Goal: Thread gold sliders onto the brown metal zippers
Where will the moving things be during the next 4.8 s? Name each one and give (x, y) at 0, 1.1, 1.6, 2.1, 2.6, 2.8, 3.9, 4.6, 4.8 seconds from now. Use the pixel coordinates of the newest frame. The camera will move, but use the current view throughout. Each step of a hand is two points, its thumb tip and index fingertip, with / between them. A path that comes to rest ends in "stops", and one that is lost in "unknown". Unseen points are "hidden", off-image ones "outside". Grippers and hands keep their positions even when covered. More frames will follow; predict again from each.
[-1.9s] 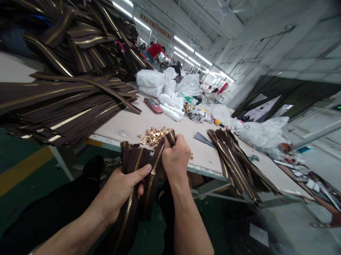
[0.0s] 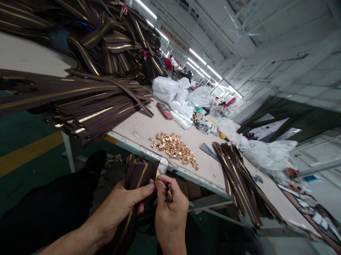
thick bundle of brown zippers: (133, 195) (139, 201) (134, 196) (135, 203) (135, 192) (137, 190) (131, 187) (132, 188) (132, 194)
small bunch of brown zippers with sliders: (167, 200) (177, 215) (171, 213) (177, 217) (168, 213) (168, 210) (163, 214) (160, 219) (165, 217)
brown zipper with gold teeth: hidden (149, 201) (150, 211) (152, 214) (151, 210) (151, 209) (147, 210) (144, 214) (148, 216)
left hand: (158, 182)/(149, 196) (163, 213)/(157, 207) (159, 190)/(151, 190) (160, 189)/(139, 210) (158, 183)/(148, 200) (161, 184)/(150, 199) (155, 188)/(144, 198) (155, 189)/(146, 195) (160, 189)/(146, 199)
right hand: (159, 182)/(154, 180) (159, 195)/(160, 195) (159, 193)/(158, 193) (163, 197)/(162, 199) (166, 187)/(161, 198) (163, 188)/(161, 197) (156, 199)/(159, 203) (152, 203)/(156, 205) (159, 196)/(159, 206)

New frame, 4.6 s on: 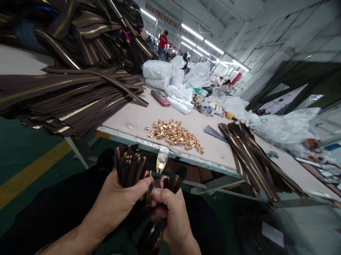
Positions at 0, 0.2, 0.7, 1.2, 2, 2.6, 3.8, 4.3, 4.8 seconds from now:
thick bundle of brown zippers: (130, 181) (130, 186) (133, 180) (133, 179) (135, 177) (136, 180) (137, 181) (134, 183) (136, 186)
small bunch of brown zippers with sliders: (164, 207) (169, 205) (173, 195) (171, 193) (171, 191) (170, 183) (185, 161) (179, 163) (176, 187)
brown zipper with gold teeth: (147, 204) (150, 206) (155, 201) (155, 197) (156, 196) (159, 186) hidden hidden hidden
left hand: (156, 179)/(147, 185) (159, 178)/(148, 190) (163, 175)/(153, 178) (163, 171)/(155, 174) (163, 170)/(155, 170) (161, 162)/(148, 179) (159, 172)/(156, 188) (158, 171)/(154, 180) (158, 176)/(155, 186)
right hand: (154, 193)/(160, 194) (159, 185)/(162, 194) (165, 178)/(168, 184) (163, 175)/(165, 184) (161, 172)/(165, 178) (163, 157)/(166, 168) (178, 143)/(177, 148) (169, 147)/(171, 152) (161, 174)/(161, 176)

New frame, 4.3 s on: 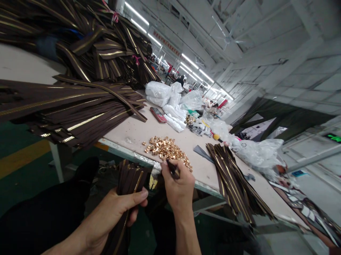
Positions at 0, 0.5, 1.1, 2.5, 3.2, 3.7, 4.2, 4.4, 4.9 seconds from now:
thick bundle of brown zippers: (126, 198) (128, 202) (128, 201) (130, 199) (129, 200) (131, 192) (131, 196) (130, 196) (128, 193)
small bunch of brown zippers with sliders: (170, 181) (166, 204) (158, 207) (164, 215) (165, 212) (169, 212) (162, 218) stops
brown zipper with gold teeth: hidden hidden hidden (145, 214) (146, 215) (146, 216) (142, 220) (141, 220) (142, 214)
gold zipper slider: hidden (149, 191) (148, 190) (155, 182) stops
left hand: (151, 187)/(145, 197) (150, 192)/(145, 203) (152, 192)/(148, 198) (152, 192)/(135, 210) (155, 190)/(140, 204) (154, 194)/(137, 207) (152, 200)/(139, 209) (151, 202)/(138, 211) (151, 194)/(135, 207)
right hand: (164, 164)/(165, 169) (154, 190)/(154, 192) (146, 189)/(150, 190) (152, 195)/(153, 205) (155, 193)/(150, 198) (157, 193)/(158, 187) (155, 202)/(151, 196) (155, 203)/(151, 197) (153, 197)/(156, 189)

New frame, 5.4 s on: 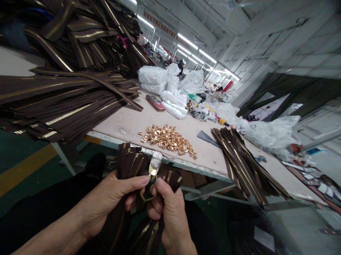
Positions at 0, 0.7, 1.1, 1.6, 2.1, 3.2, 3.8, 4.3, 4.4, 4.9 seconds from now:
thick bundle of brown zippers: (127, 184) (129, 183) (131, 181) (130, 184) (133, 183) (126, 188) (125, 193) (127, 192) (129, 194) (131, 194)
small bunch of brown zippers with sliders: (162, 205) (162, 201) (162, 200) (161, 188) (158, 174) (173, 168) (160, 206) (162, 191) (168, 192) (170, 201)
brown zipper with gold teeth: (144, 202) (145, 199) (146, 196) (149, 190) (150, 178) hidden hidden hidden hidden hidden
gold zipper slider: hidden hidden hidden hidden hidden hidden (149, 181) (151, 173) stops
left hand: (155, 178)/(137, 194) (156, 176)/(144, 188) (155, 173)/(141, 187) (154, 168)/(141, 190) (159, 172)/(149, 183) (151, 180)/(145, 196) (150, 178)/(146, 194) (152, 178)/(148, 188) (153, 188)/(149, 195) (153, 199)/(151, 195)
right hand: (159, 178)/(156, 191) (157, 174)/(157, 184) (156, 171)/(157, 180) (158, 162)/(159, 173) (159, 147)/(159, 155) (167, 152)/(168, 153) (154, 194)/(146, 182) (154, 178)/(150, 167) (155, 178)/(151, 169) (153, 187)/(154, 188)

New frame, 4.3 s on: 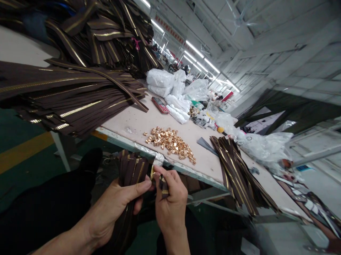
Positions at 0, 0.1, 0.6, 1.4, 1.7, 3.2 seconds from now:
thick bundle of brown zippers: (129, 190) (131, 193) (134, 193) (128, 190) (126, 189) (133, 184)
small bunch of brown zippers with sliders: (163, 193) (169, 194) (171, 202) (170, 210) (170, 212) (165, 198)
brown zipper with gold teeth: hidden hidden (151, 202) (146, 206) (144, 207) (147, 201)
left hand: (154, 179)/(149, 188) (155, 189)/(150, 195) (155, 199)/(151, 196) unknown
right hand: (156, 179)/(153, 168) (158, 179)/(154, 170) (156, 188)/(156, 189) unknown

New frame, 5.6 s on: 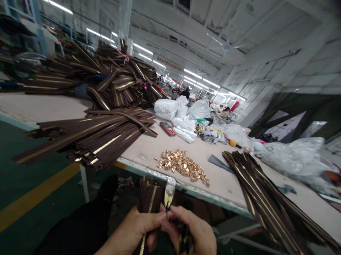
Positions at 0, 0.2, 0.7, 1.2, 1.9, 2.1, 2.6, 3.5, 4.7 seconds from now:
thick bundle of brown zippers: (149, 211) (147, 217) (147, 219) (152, 223) (144, 219) (142, 221) (144, 220) (147, 207) (148, 205)
small bunch of brown zippers with sliders: (184, 237) (185, 233) (183, 213) (188, 237) (185, 235) outside (180, 244) (178, 236) (179, 231)
brown zipper with gold teeth: hidden hidden hidden (159, 224) (161, 231) (157, 240) (163, 239) (161, 233) (163, 229)
gold zipper slider: (167, 211) (167, 210) (167, 191) (169, 198) stops
left hand: (169, 209)/(165, 219) (170, 212)/(166, 219) (168, 219)/(163, 216) (176, 236)/(172, 231) (167, 215)/(158, 229) (165, 208)/(153, 226) (167, 207)/(151, 234) (171, 205)/(166, 216) (167, 198)/(153, 220)
right hand: (165, 220)/(170, 211) (170, 214)/(172, 205) (170, 199)/(169, 193) (168, 218)/(167, 218) (168, 217)/(164, 218) (167, 231)/(163, 230) (174, 210)/(170, 219) (171, 204)/(171, 215) (171, 204)/(174, 213)

